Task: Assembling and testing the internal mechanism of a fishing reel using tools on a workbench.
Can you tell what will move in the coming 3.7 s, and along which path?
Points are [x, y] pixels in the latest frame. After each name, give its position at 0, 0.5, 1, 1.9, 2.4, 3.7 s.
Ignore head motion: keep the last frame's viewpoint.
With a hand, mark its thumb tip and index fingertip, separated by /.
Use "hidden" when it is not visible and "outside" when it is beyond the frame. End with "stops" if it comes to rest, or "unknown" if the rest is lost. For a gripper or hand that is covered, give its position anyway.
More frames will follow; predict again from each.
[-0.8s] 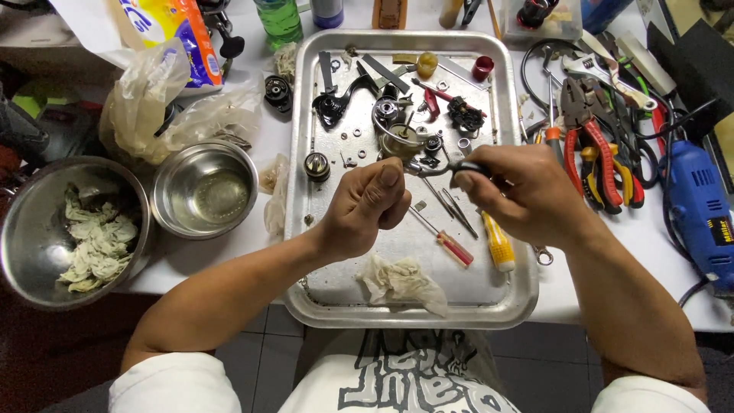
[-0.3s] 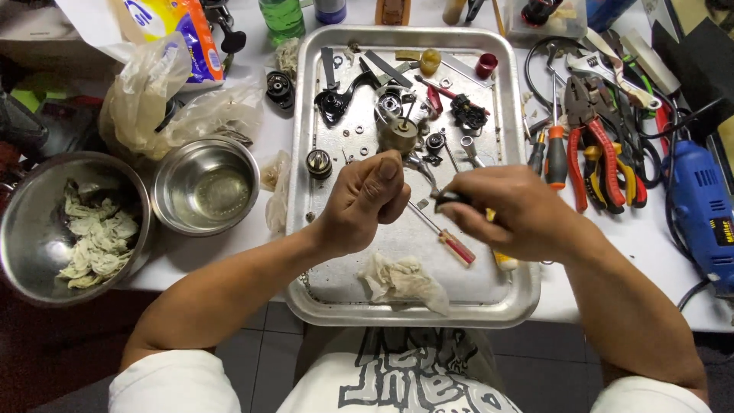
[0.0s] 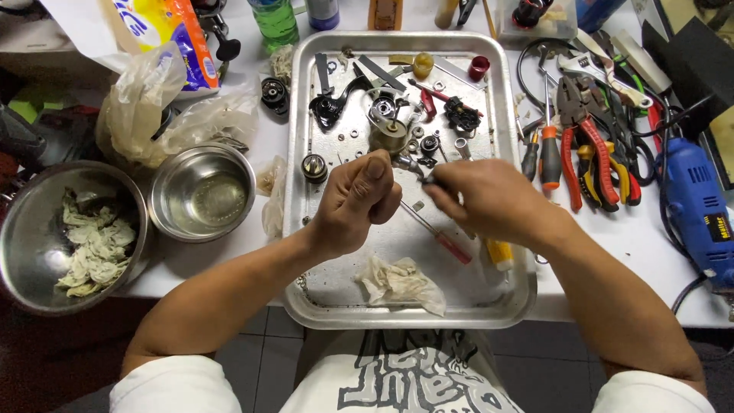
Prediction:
left hand: [373, 163]/[375, 204] [377, 163]/[378, 204] [378, 163]/[380, 204] [380, 165]/[381, 203] [384, 164]/[381, 205] [387, 170]/[379, 213]
right hand: [430, 195]/[439, 198] [444, 212]/[445, 207] [442, 180]/[443, 185] [447, 166]/[455, 169] [459, 184]/[465, 191] [465, 156]/[468, 159]

